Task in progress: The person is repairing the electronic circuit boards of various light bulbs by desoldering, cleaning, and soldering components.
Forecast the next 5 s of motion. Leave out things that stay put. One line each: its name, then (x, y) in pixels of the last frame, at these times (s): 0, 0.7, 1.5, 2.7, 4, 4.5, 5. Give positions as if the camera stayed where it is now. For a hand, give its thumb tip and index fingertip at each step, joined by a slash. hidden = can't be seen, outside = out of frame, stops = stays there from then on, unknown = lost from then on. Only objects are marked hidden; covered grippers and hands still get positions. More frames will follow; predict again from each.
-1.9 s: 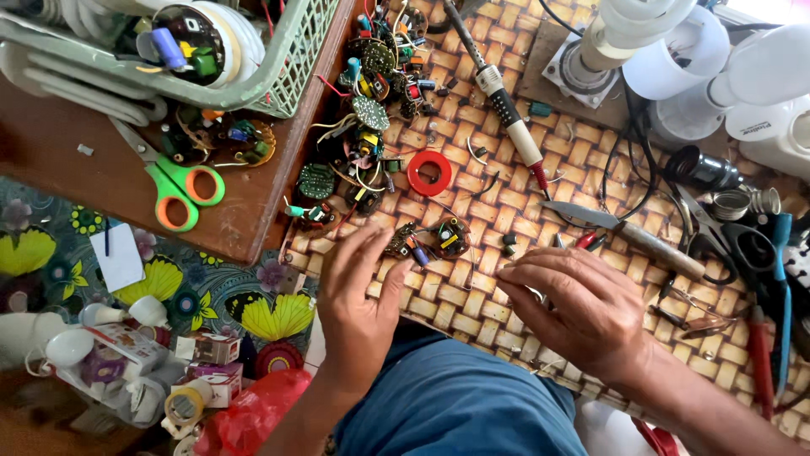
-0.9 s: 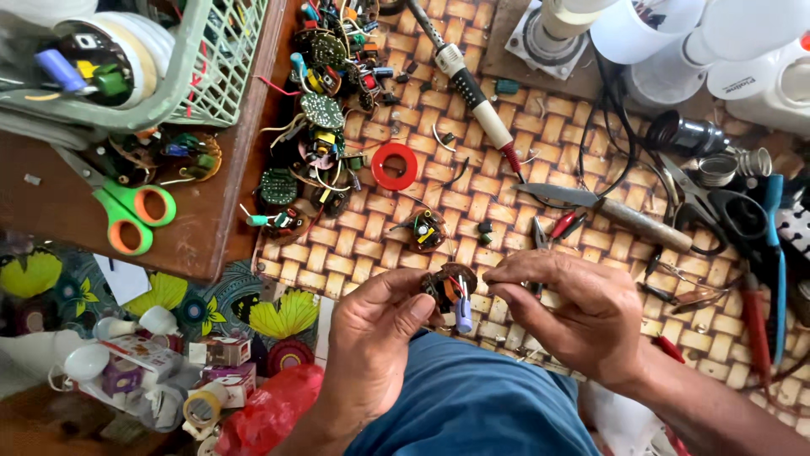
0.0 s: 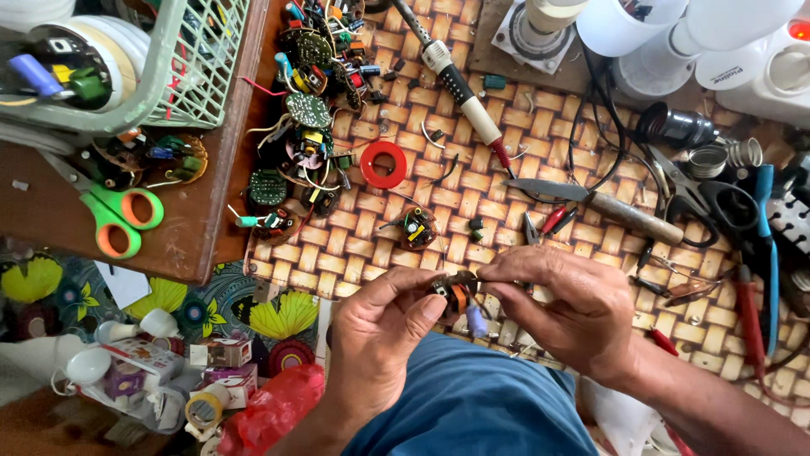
left hand: (439, 303)/(438, 279) (441, 311)/(442, 276) (444, 299)/(439, 255) (449, 302)/(450, 264) stops
right hand: (490, 289)/(491, 278) (486, 292)/(491, 280) (492, 279)/(495, 270) (505, 322)/(482, 292) (506, 315)/(485, 286) (505, 312)/(481, 285) (488, 303)/(483, 282)

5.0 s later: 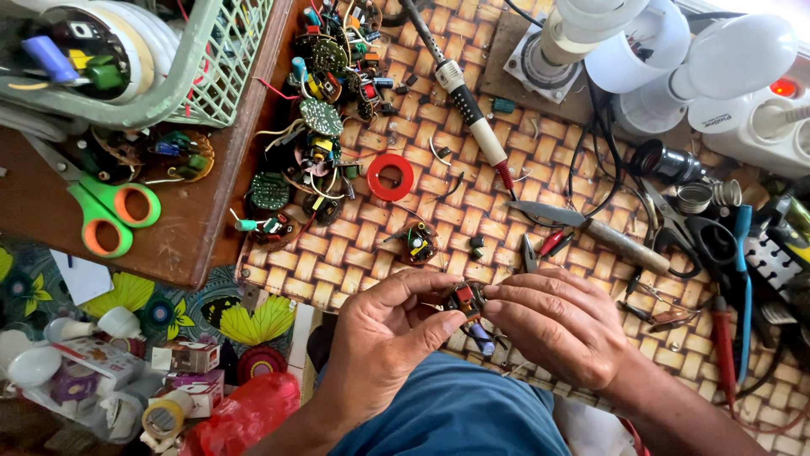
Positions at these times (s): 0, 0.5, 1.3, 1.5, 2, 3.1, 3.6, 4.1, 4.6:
round circuit board with blue capacitor: (467, 300) (468, 300) (469, 301) (469, 301) (468, 303) (467, 310) (460, 308) (464, 313) (468, 318)
right hand: (494, 323)/(490, 302) (517, 331)/(489, 303) (496, 323)/(495, 302) (500, 323)/(494, 301) (507, 328)/(490, 304) (492, 315)/(487, 304) (487, 318)/(483, 307) stops

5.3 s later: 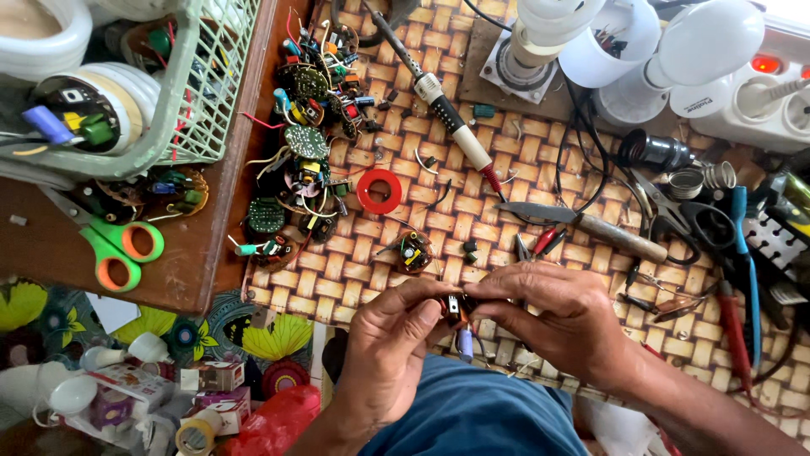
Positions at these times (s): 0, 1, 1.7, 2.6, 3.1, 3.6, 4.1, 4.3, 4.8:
round circuit board with blue capacitor: (457, 310) (461, 318) (486, 298) (477, 285) (463, 295) (458, 309) (437, 318) (421, 324) (341, 312)
left hand: (435, 307)/(448, 289) (446, 277)/(457, 276) (488, 352)/(474, 333) (484, 320)/(484, 292) (456, 311)/(460, 283) (448, 315)/(451, 290) (429, 331)/(430, 298) (413, 335)/(413, 306) (337, 327)/(331, 297)
right hand: (475, 318)/(470, 288) (492, 315)/(485, 299) (514, 299)/(522, 291) (507, 306)/(509, 288) (483, 294)/(480, 281) (478, 290)/(470, 291) (453, 300)/(450, 298) (442, 303)/(439, 300) (436, 295)/(429, 284)

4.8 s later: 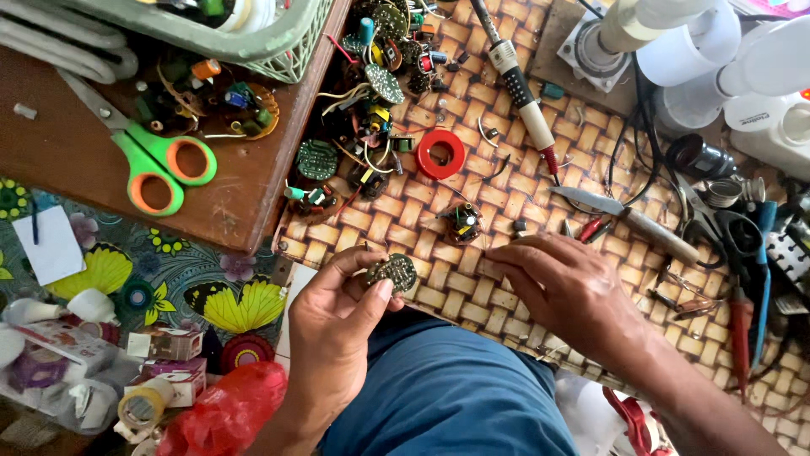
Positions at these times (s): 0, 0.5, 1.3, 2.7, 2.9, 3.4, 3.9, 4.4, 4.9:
round circuit board with blue capacitor: (392, 274) (414, 268) (435, 256) (444, 259) stops
left hand: (388, 287)/(380, 257) (411, 283)/(400, 255) (436, 278)/(413, 251) (441, 273)/(425, 252) (441, 273)/(427, 252) (442, 268)/(430, 249) (445, 271)/(430, 250) stops
right hand: (496, 266)/(489, 255) (466, 279)/(469, 277) (452, 283)/(456, 280) (447, 286)/(460, 281) (447, 284)/(460, 282) (451, 290)/(461, 282) (450, 289)/(459, 284) (455, 291)/(457, 287) (473, 279)/(476, 275)

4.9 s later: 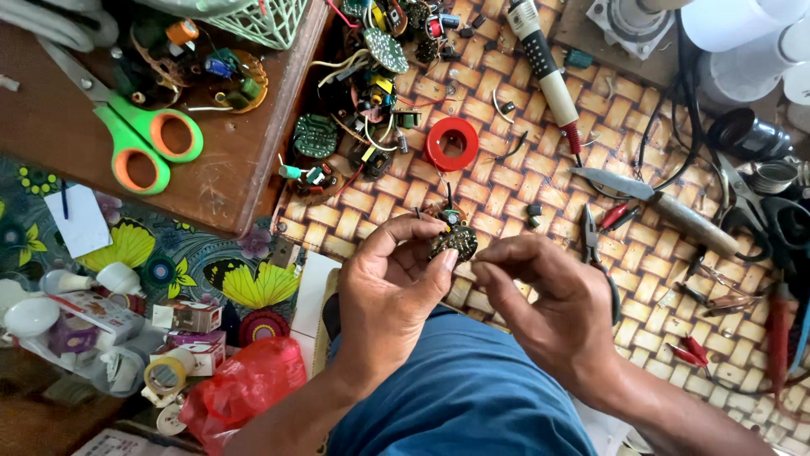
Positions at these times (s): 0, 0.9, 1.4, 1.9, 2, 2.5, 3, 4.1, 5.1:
left hand: (452, 259)/(439, 232) (452, 250)/(434, 226) (438, 249)/(434, 226) (448, 252)/(434, 229) (449, 254)/(432, 232) (448, 249)/(434, 232) stops
right hand: (480, 267)/(484, 262) (466, 272)/(479, 263) (467, 269)/(471, 261) (463, 273)/(463, 266) (463, 271)/(464, 266) (461, 271)/(472, 267) (460, 273)/(468, 269) (459, 268)/(466, 264) (462, 274)/(473, 268)

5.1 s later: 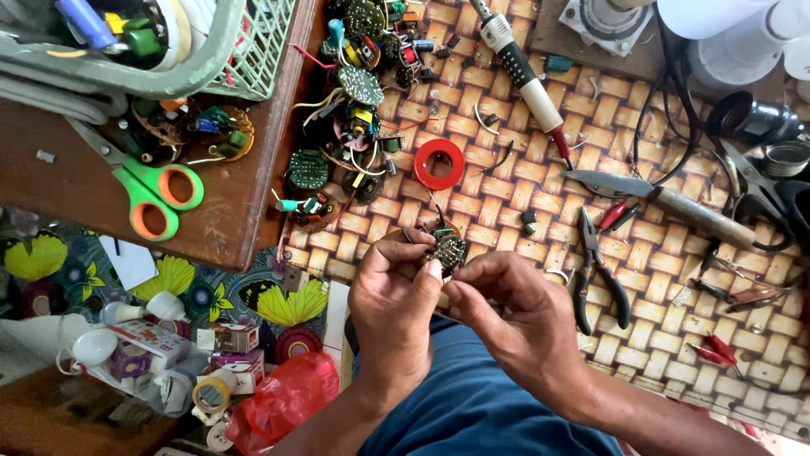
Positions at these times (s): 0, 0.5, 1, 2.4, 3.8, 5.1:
round circuit board with blue capacitor: (448, 253) (447, 251) (446, 250) (418, 230) stops
soldering iron: (509, 57) (509, 57) (509, 57) (575, 259) (551, 273) (551, 273)
left hand: (434, 267)/(423, 255) (443, 264)/(425, 255) (442, 267)/(423, 253) (405, 236)/(391, 226) stops
right hand: (454, 290)/(465, 284) (468, 281)/(443, 257) (467, 278)/(452, 256) (552, 259)/(569, 229) (529, 274)/(547, 248) (526, 271)/(543, 246)

